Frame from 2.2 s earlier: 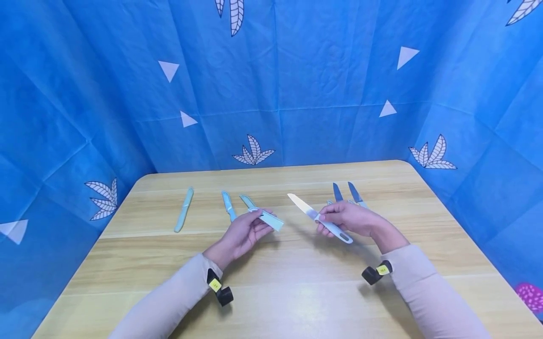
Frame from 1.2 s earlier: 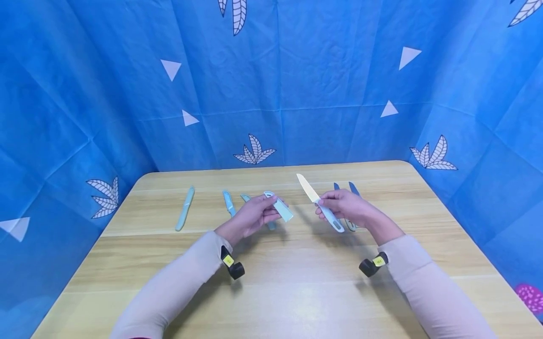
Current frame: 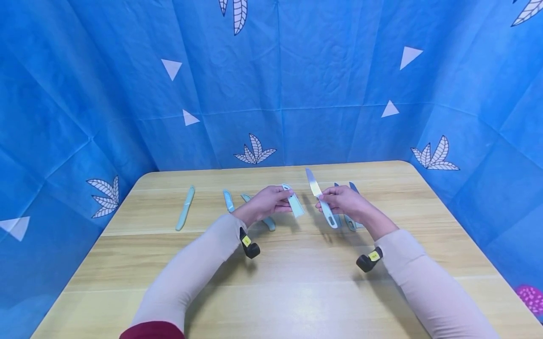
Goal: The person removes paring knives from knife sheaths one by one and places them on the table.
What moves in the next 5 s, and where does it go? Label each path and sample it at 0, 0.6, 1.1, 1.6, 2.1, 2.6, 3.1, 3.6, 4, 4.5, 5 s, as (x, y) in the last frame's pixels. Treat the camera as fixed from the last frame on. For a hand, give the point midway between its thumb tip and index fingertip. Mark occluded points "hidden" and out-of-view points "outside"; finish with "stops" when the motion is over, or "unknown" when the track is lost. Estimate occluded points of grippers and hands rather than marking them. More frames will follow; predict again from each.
steel paring knife with light blue handle: (321, 198) (320, 199) (321, 201) (321, 204) (320, 205) stops
light blue knife sheath: (294, 201) (299, 200) (304, 202) (307, 204) (309, 207) (310, 210) (312, 213) (308, 217) stops
left hand: (290, 195) (297, 195) (301, 198) (306, 201) (307, 204) (306, 208) (306, 212) (305, 214) (303, 214) (301, 212) (293, 209)
right hand: (317, 199) (316, 198) (317, 200) (317, 203) (316, 205) (318, 207) (319, 210) (319, 211) (318, 208) (311, 204) (305, 204)

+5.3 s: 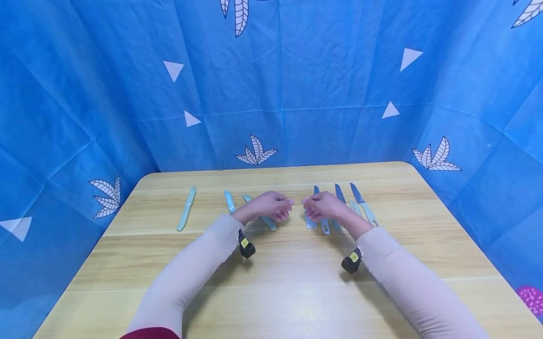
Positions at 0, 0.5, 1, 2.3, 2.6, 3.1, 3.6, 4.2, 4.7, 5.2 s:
mint green knife sheath: (247, 199) (247, 199) hidden (254, 206) (253, 207) (252, 208) (251, 207) (251, 211) (251, 213) (252, 218)
left hand: (288, 208) (278, 209) (266, 208) (252, 207) (252, 208) (252, 210) (251, 208) (250, 211) (252, 216) (252, 220)
right hand: (300, 205) (289, 211) (279, 213) (262, 220) (262, 221) (265, 220) (265, 219) (260, 218) (257, 224) (261, 229)

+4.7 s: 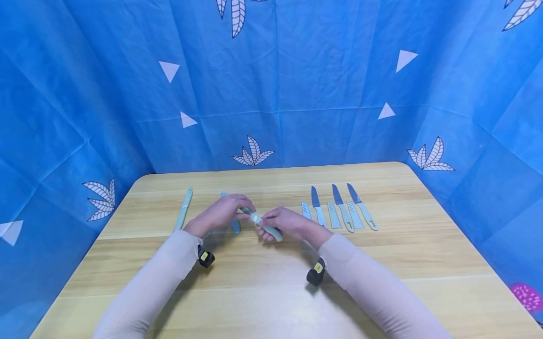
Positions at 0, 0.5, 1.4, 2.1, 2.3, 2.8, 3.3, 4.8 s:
paring knife with mint green handle: (262, 223) (264, 226) (265, 226) (266, 227) (267, 228) (271, 234) (280, 239) (293, 245)
mint green knife sheath: (249, 214) (251, 219) (249, 218) (249, 218) (250, 220) (255, 225) (262, 231) (275, 236)
left hand: (250, 217) (250, 221) (243, 212) (244, 213) (245, 215) (248, 219) (257, 226) (268, 230)
right hand: (255, 225) (259, 230) (261, 230) (261, 230) (262, 230) (266, 235) (274, 241) (288, 247)

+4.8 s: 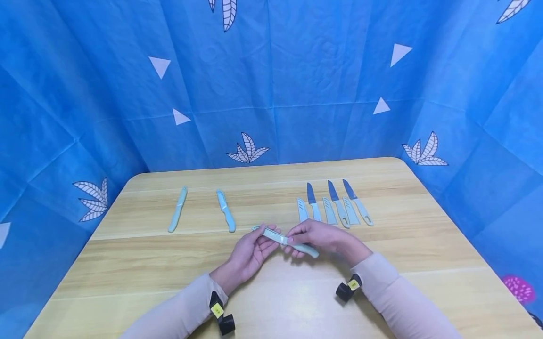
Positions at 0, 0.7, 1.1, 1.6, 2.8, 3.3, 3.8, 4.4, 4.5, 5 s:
paring knife with mint green handle: (288, 242) (289, 242) (290, 244) (291, 244) (299, 243) (302, 242) (303, 239) (303, 235) (302, 233) (297, 222)
mint green knife sheath: (270, 234) (270, 234) (270, 235) (271, 235) (267, 233) (265, 231) (259, 227) (256, 223) stops
left hand: (264, 228) (265, 229) (265, 229) (265, 230) (261, 228) (258, 226) (253, 221) (250, 218) (250, 217) (253, 214)
right hand: (283, 244) (285, 246) (285, 246) (286, 247) (295, 246) (299, 245) (300, 242) (299, 238) (299, 237) (293, 226)

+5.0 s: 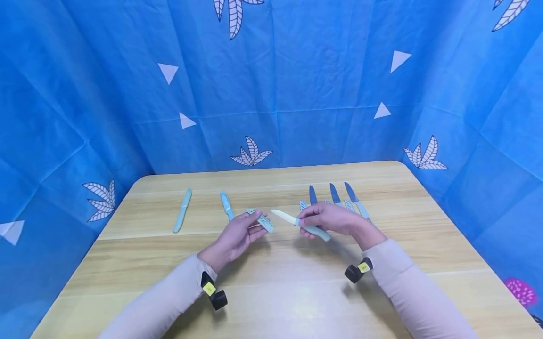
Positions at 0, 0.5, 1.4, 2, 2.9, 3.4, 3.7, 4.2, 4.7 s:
paring knife with mint green handle: (300, 222) (294, 212) (288, 201) (289, 195) (288, 198) (288, 202) (289, 204) (290, 207) (285, 207)
mint green knife sheath: (261, 219) (264, 215) (268, 208) (270, 203) (274, 206) (278, 212) stops
left hand: (257, 215) (261, 211) (266, 204) (267, 200) (272, 204) (275, 210) (276, 212) stops
right hand: (295, 225) (291, 215) (286, 203) (284, 198) (284, 200) (284, 205) (284, 207) stops

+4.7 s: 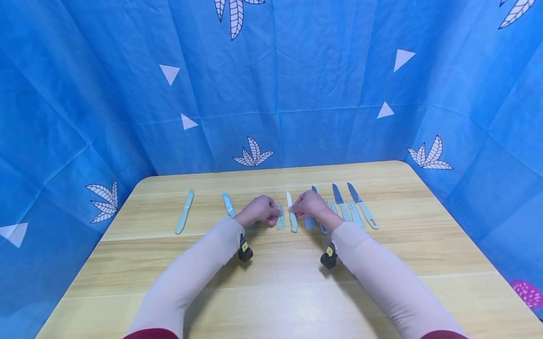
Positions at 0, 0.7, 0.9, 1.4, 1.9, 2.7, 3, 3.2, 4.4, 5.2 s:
left hand: (275, 215) (263, 210) (259, 206) (245, 204) (234, 202) (230, 204) (231, 205) (230, 206) (226, 213) (227, 211)
right hand: (289, 210) (277, 207) (269, 210) (252, 215) (239, 218) (233, 217) (233, 219) (237, 218) (243, 215) (242, 212)

